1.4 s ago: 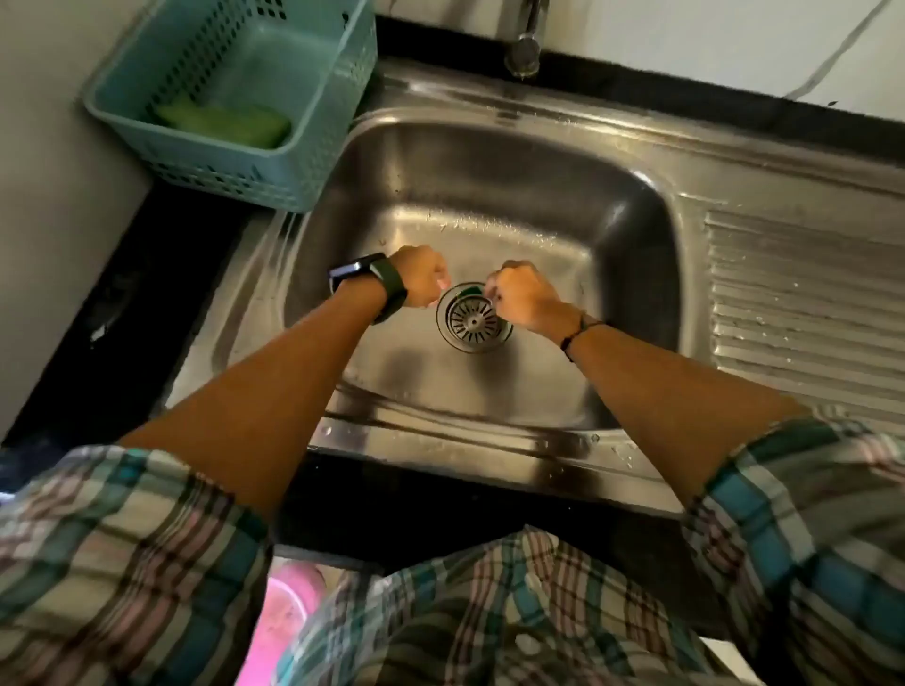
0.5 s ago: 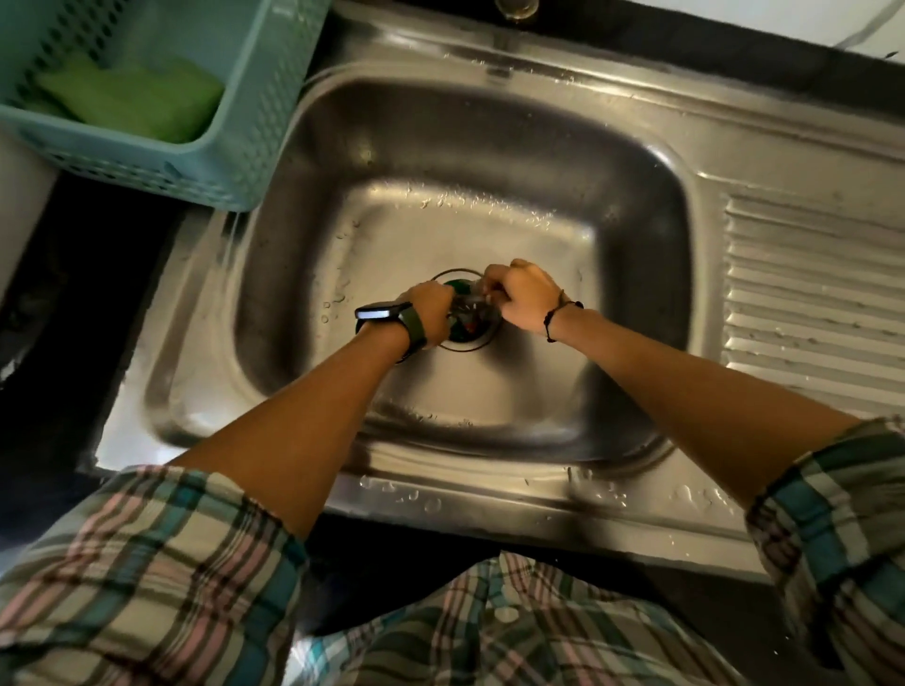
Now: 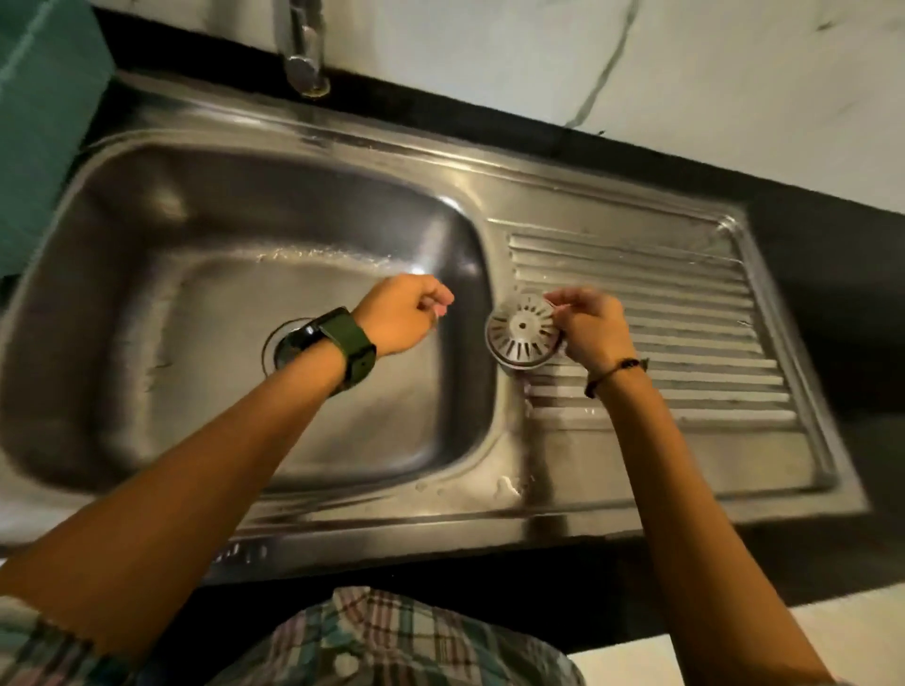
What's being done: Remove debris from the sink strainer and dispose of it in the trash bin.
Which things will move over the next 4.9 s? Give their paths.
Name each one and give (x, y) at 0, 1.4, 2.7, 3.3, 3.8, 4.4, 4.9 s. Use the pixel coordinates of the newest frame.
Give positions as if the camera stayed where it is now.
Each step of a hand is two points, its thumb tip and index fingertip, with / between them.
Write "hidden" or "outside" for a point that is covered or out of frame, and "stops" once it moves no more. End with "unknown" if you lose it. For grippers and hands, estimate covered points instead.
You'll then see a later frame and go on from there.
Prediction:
round metal sink strainer: (522, 331) (566, 344) stops
bunch of green and white wrapper scraps: hidden (307, 317) (224, 297) (236, 306) (221, 315) (239, 314) (223, 306)
left hand: (432, 308)/(447, 299) (273, 315)/(283, 296) (235, 313)/(240, 304) (267, 302)/(263, 306) (239, 312)/(226, 318) (253, 314)/(245, 319) (252, 310)/(249, 311)
right hand: (558, 317)/(541, 303) (356, 291)/(344, 289) (324, 331)/(326, 335) (270, 304)/(280, 303) (305, 381)/(296, 362) (269, 312)/(268, 292) (246, 306)/(251, 299)

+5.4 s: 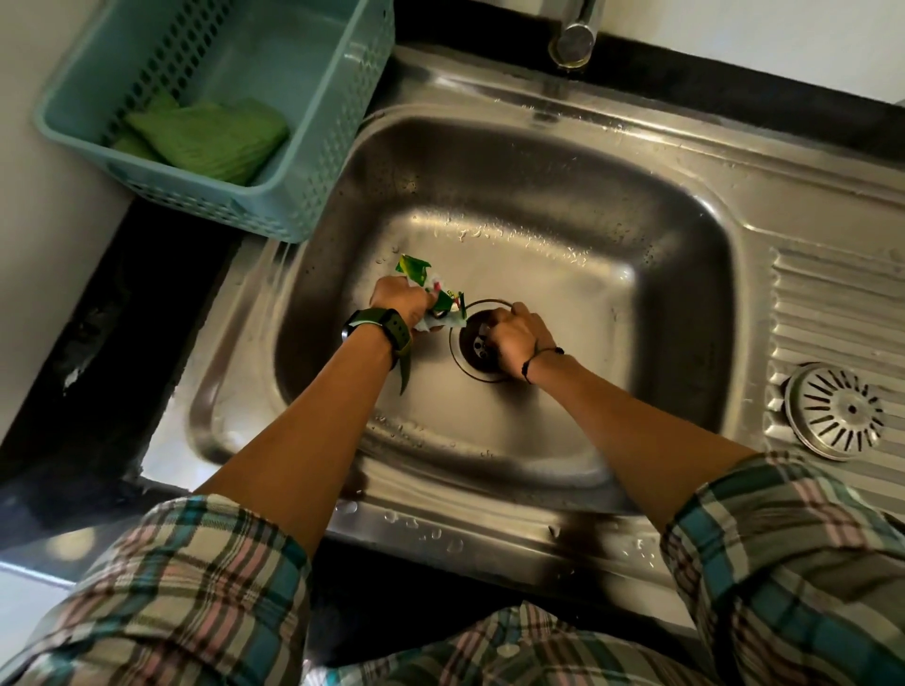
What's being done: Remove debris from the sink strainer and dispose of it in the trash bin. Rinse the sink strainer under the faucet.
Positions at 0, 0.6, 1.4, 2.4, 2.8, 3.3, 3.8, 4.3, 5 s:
bunch of green and white wrapper scraps: (433, 294) (462, 296) (444, 279) outside (258, 641) (271, 602) (271, 602) (271, 602) hidden
left hand: (441, 283)/(431, 288) (462, 294)/(460, 298) (438, 301)/(447, 283) outside (262, 674)/(253, 659) (282, 650)/(282, 646) outside/(135, 661) (300, 547)/(307, 508) (853, 414)/(872, 374)
right hand: (496, 346)/(487, 329) (488, 292)/(474, 285) (463, 306)/(466, 288) outside (265, 634)/(249, 639) (276, 596)/(262, 595) (174, 656)/(145, 648) (433, 462)/(364, 422) (812, 398)/(866, 353)

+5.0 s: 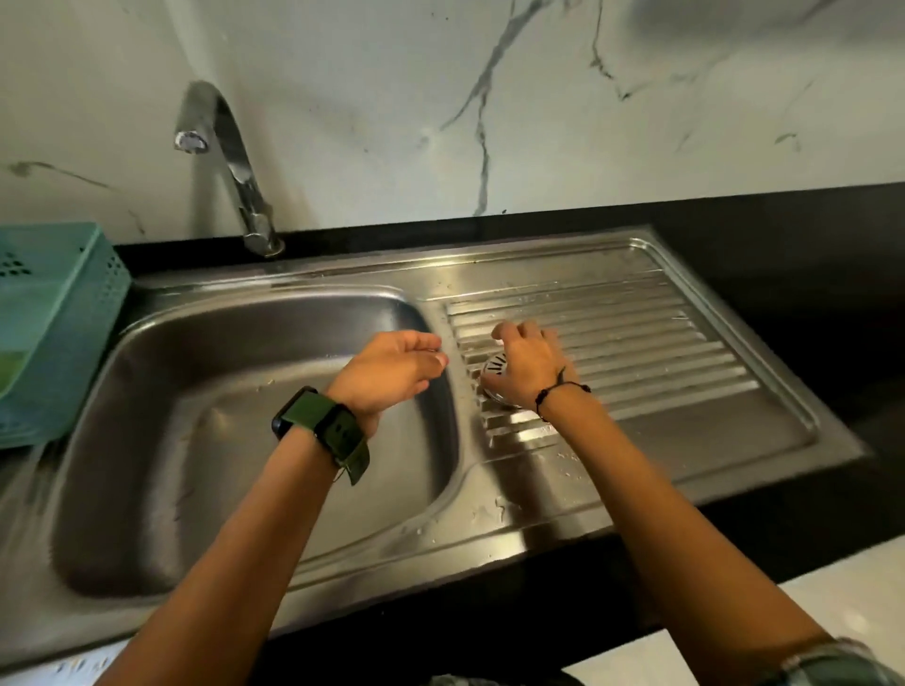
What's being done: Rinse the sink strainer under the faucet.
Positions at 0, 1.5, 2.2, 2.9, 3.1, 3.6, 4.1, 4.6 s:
round metal sink strainer: (503, 378) (264, 325) (284, 323) (264, 293) (281, 292) (266, 313) (249, 306) (252, 326)
left hand: (447, 363)/(453, 340) (243, 346)/(240, 323) (263, 338)/(263, 324) (251, 288)/(260, 288) (253, 282)/(275, 287) (246, 288)/(261, 292) (227, 295)/(243, 284) (237, 299)/(265, 296)
right hand: (482, 373)/(496, 335) (248, 213)/(259, 229) (247, 236)/(253, 252) (300, 331)/(264, 314) (291, 330)/(261, 314) (283, 346)/(244, 312) (285, 325)/(265, 313) (245, 293)/(234, 288)

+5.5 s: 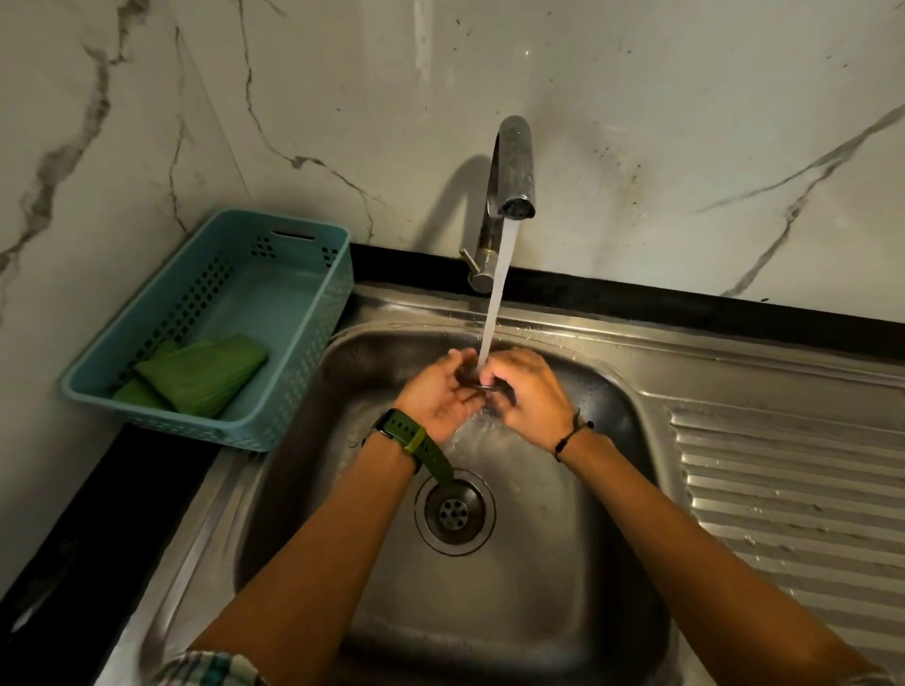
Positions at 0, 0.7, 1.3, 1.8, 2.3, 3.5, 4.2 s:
round metal sink strainer: (482, 383) (392, 465) (429, 482) (457, 491) (454, 511) stops
left hand: (460, 355)/(483, 354) (368, 451)/(380, 433) (416, 456)/(433, 448) (419, 463)/(425, 456) (416, 455)/(423, 449) (438, 439)/(450, 434) (445, 436)/(452, 436)
right hand: (497, 396)/(485, 387) (476, 425)/(442, 434) (470, 414)/(459, 402) (473, 480)/(474, 472) (476, 471)/(474, 460) (461, 458)/(461, 456) (480, 433)/(455, 442)

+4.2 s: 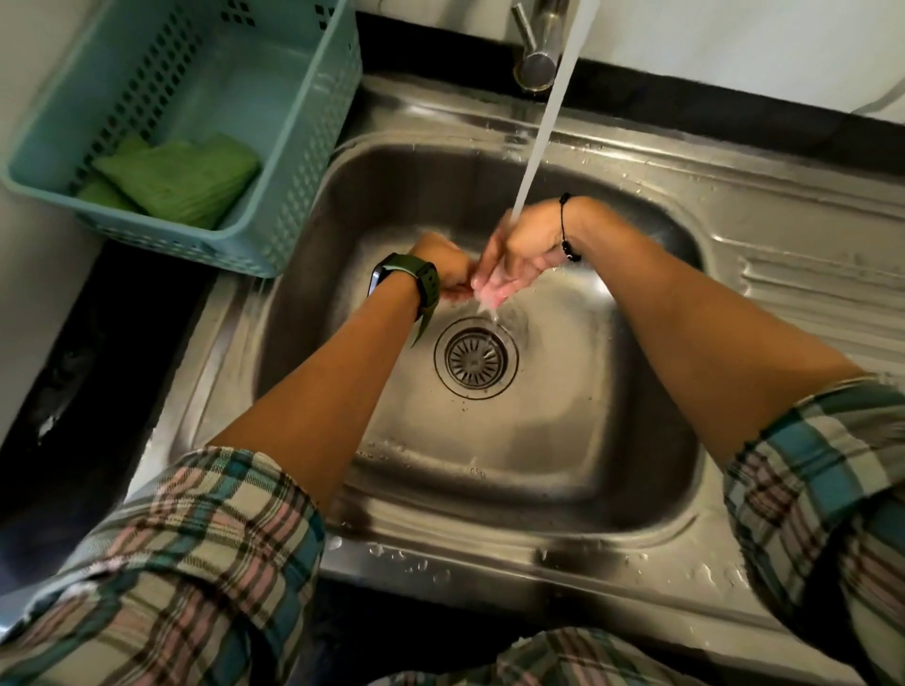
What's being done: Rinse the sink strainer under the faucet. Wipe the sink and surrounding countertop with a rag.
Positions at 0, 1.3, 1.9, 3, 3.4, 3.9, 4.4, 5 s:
chrome faucet handle: (533, 62) (526, 45) (537, 67) stops
green cleaning rag: (174, 180) (174, 180) (174, 180) (122, 125) (250, 174) (230, 382) (273, 476) (228, 393)
left hand: (472, 279)/(480, 280) (511, 255)/(527, 248) (390, 248)/(403, 215) (226, 285)/(240, 228) (235, 398)/(253, 347) (157, 533)/(159, 458) (100, 559)/(118, 494) (67, 566)/(61, 511)
right hand: (512, 278)/(482, 288) (504, 9)/(529, 29) (469, 176)/(445, 181) (123, 69)/(121, 79) (297, 58)/(232, 63) (195, 406)/(156, 347) (221, 539)/(185, 487) (154, 430)/(164, 357)

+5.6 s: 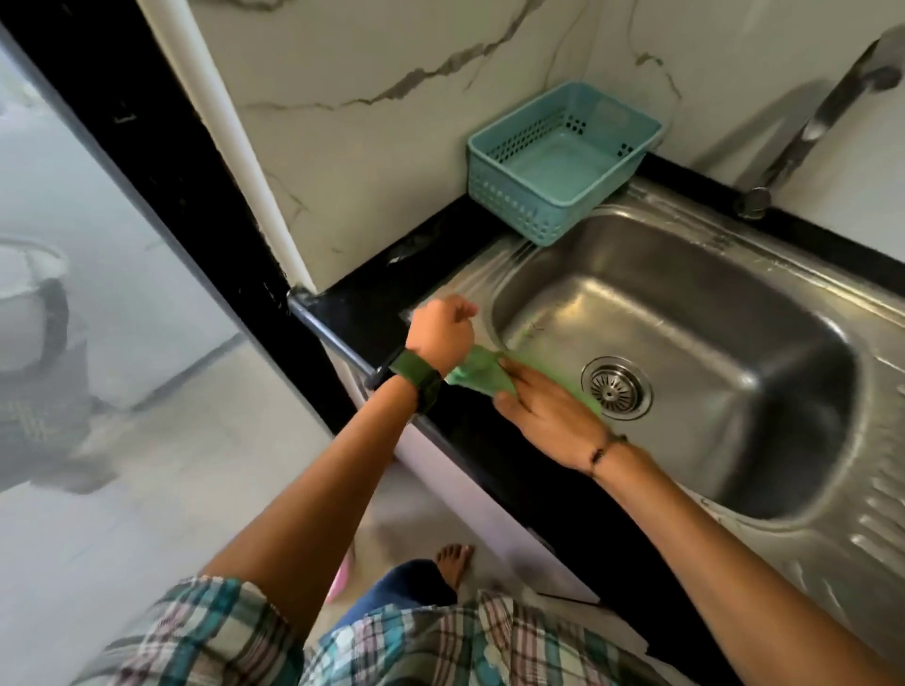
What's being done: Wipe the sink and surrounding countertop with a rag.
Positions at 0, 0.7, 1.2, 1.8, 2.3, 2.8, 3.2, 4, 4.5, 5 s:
green cleaning rag: (518, 380) (492, 298) (491, 261) (691, 498) (807, 576) outside outside (884, 645) (700, 514) (560, 408)
left hand: (456, 322)/(473, 311) (463, 277)/(435, 263) (450, 261)/(445, 272) (609, 330)/(593, 368) (698, 384)/(683, 415) (817, 474)/(799, 501) (858, 511)/(811, 534) (659, 436)/(660, 404) (551, 359)/(554, 322) (448, 309)/(473, 298)
right hand: (495, 390)/(489, 360) (454, 304)/(461, 266) (482, 273)/(507, 253) (695, 514)/(678, 468) (593, 452)/(583, 438) outside outside (881, 684)/(820, 590) (691, 543)/(653, 481) (548, 434)/(522, 376)

